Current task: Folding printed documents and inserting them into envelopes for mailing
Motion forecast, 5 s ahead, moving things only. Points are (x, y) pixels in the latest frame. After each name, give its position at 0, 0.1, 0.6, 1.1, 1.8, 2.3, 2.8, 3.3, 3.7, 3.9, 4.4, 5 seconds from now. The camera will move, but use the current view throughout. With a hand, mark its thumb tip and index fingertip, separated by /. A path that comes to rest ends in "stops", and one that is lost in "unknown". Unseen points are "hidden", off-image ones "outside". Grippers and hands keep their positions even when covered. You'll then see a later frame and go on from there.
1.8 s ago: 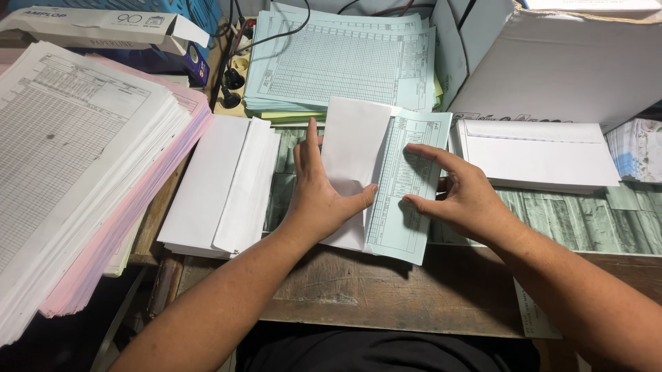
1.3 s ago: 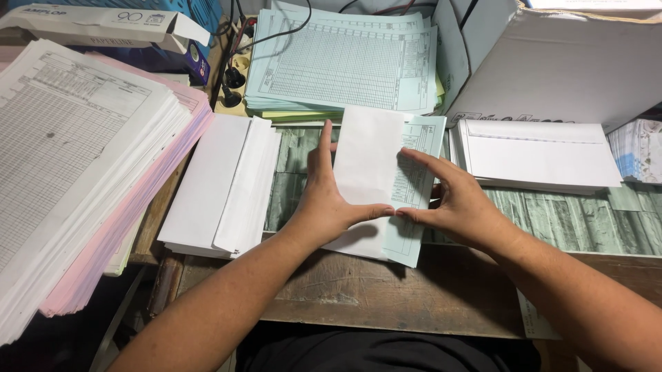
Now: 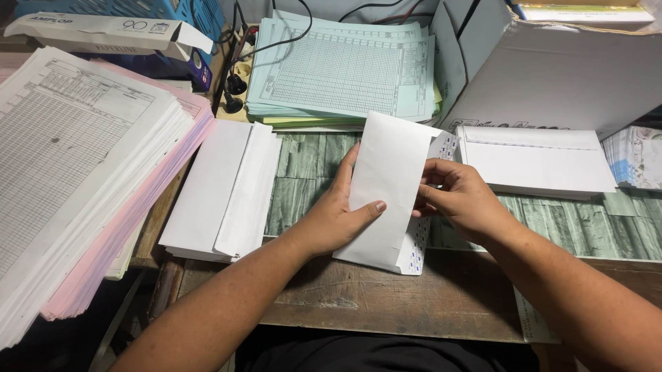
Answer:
white envelope: (387, 192) (387, 193) (378, 187) (366, 189) (231, 178) (225, 186) stops
pale green printed form sheet: (345, 70) (345, 70) (345, 70) (345, 70) (345, 70) (345, 70) (345, 70) (348, 140) (416, 176) (399, 191) (393, 213) (376, 222)
left hand: (390, 211)/(365, 146) (388, 211)/(364, 145) (372, 187)/(347, 144) (391, 211)/(335, 130) (268, 215)/(235, 156) (268, 209)/(241, 162) (264, 189)/(229, 157) (293, 223)/(314, 168) (305, 213)/(326, 156) (305, 171)/(306, 104) (380, 258)/(391, 219) (380, 269)/(389, 210)
right hand: (406, 185)/(404, 175) (408, 183)/(404, 172) (444, 158)/(444, 126) (429, 191)/(385, 178) (413, 159)/(393, 121) (394, 125)/(385, 113) (410, 110)/(400, 106) (422, 182)/(423, 188) (518, 214)/(540, 114) (500, 193)/(506, 126) (467, 206)/(482, 182) (444, 226)/(434, 204)

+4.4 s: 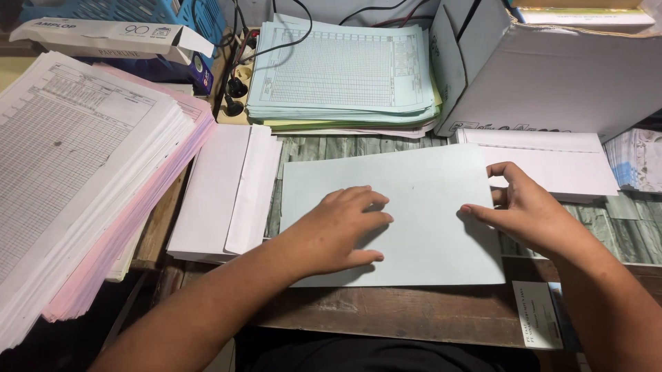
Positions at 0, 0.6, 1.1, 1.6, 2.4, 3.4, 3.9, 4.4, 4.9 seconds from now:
pale green printed form sheet: (391, 217) (373, 226) (359, 227) stops
left hand: (379, 261)/(390, 223) (379, 273)/(388, 213) (374, 274)/(381, 201) (370, 259)/(381, 199) (388, 271)/(384, 200) (386, 270)/(382, 200) (384, 271)/(380, 200) (383, 272)/(379, 200) (386, 285)/(381, 200)
right hand: (467, 209)/(482, 185) (443, 230)/(433, 208) (426, 234)/(427, 208) (419, 253)/(407, 235) (402, 264)/(395, 232) (401, 269)/(392, 229) (400, 273)/(390, 229) stops

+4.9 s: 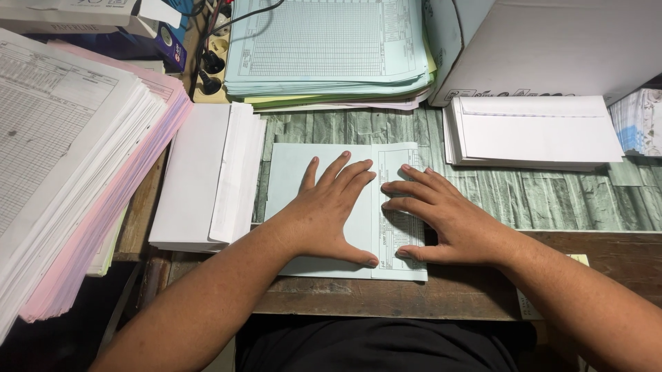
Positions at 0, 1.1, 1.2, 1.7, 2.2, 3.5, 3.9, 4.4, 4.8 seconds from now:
right hand: (396, 255)/(382, 207) (394, 263)/(381, 207) (395, 263)/(381, 207) (395, 269)/(380, 207) (395, 271)/(379, 207) (395, 257)/(412, 192) (392, 239)/(415, 178) (432, 282)/(445, 270) (385, 208)/(389, 151)

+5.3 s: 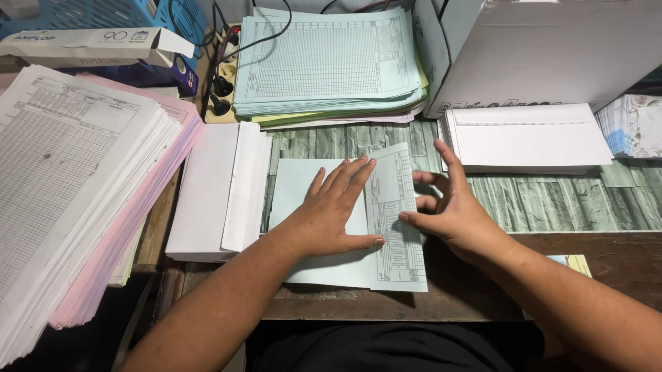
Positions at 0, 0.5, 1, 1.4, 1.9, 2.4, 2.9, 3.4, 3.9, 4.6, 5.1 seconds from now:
pale green printed form sheet: (352, 219) (393, 172) (373, 204) (367, 207) (357, 212) (355, 214) (351, 214) (354, 214) (360, 212) (356, 217) (354, 217)
left hand: (383, 244)/(374, 163) (365, 222)/(315, 137) (358, 227)/(356, 203) (369, 236)/(374, 200) (333, 202)/(352, 172) (358, 221)/(361, 181) (356, 217)/(359, 185) (361, 206)/(344, 149) (359, 194)/(310, 133) (366, 189)/(319, 128) (365, 239)/(362, 184)
right hand: (406, 217)/(444, 143) (454, 176)/(462, 181) (436, 222)/(417, 213) (411, 214)/(417, 173) (393, 221)/(390, 198) (387, 233)/(389, 192) (389, 233)/(388, 187) (387, 234)/(390, 180) (388, 240)/(386, 173) (382, 252)/(377, 187) (383, 242)/(382, 184)

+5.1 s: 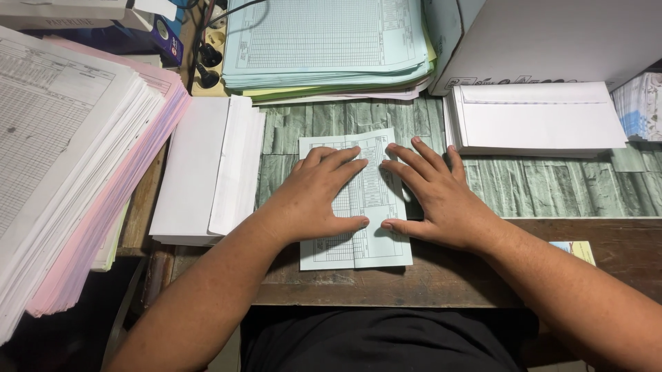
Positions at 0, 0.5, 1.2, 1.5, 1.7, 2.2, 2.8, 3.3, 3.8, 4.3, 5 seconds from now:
pale green printed form sheet: (353, 199) (351, 200) (353, 199) (353, 198) (353, 199) (353, 199) (356, 205) (357, 206) (358, 207) (358, 205) (445, 141)
left hand: (364, 223)/(363, 165) (360, 223)/(360, 166) (363, 221)/(362, 163) (365, 228)/(360, 163) (366, 239)/(358, 159) (371, 256)/(354, 158) (372, 268)/(362, 163) (372, 270)/(362, 164) (368, 268)/(364, 157) (376, 269)/(360, 160) (319, 146)/(323, 103)
right hand: (384, 227)/(383, 165) (389, 235)/(383, 169) (393, 233)/(387, 168) (393, 234)/(388, 167) (394, 234)/(388, 167) (394, 237)/(388, 168) (398, 252)/(393, 177) (405, 275)/(397, 195) (416, 231)/(396, 194) (395, 195)/(421, 125) (456, 165)/(466, 150)

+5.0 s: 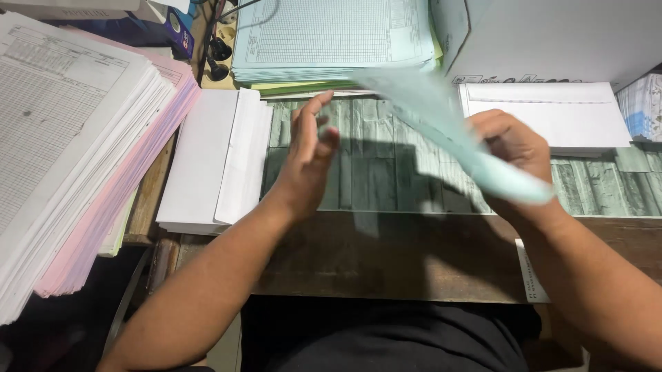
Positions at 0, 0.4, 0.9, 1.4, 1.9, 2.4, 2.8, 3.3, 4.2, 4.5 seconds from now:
pale green printed form sheet: (450, 134) (369, 193) (393, 193) (395, 193) (391, 194) stops
left hand: (326, 133)/(330, 95) (339, 161)/(313, 110) (367, 188)/(388, 175) (379, 199)/(389, 179) (385, 198)/(397, 173) (388, 200)/(397, 175) (390, 202)/(397, 175) (391, 204)/(397, 175) (394, 207)/(398, 165) (390, 235)/(380, 152)
right hand: (461, 159)/(470, 143) (426, 197)/(403, 192) (420, 197)/(406, 188) (422, 177)/(418, 156) (422, 178)/(415, 153) (421, 182)/(415, 155) (418, 182)/(412, 159) (409, 199)/(410, 162) (408, 207)/(406, 166) (408, 206)/(407, 166)

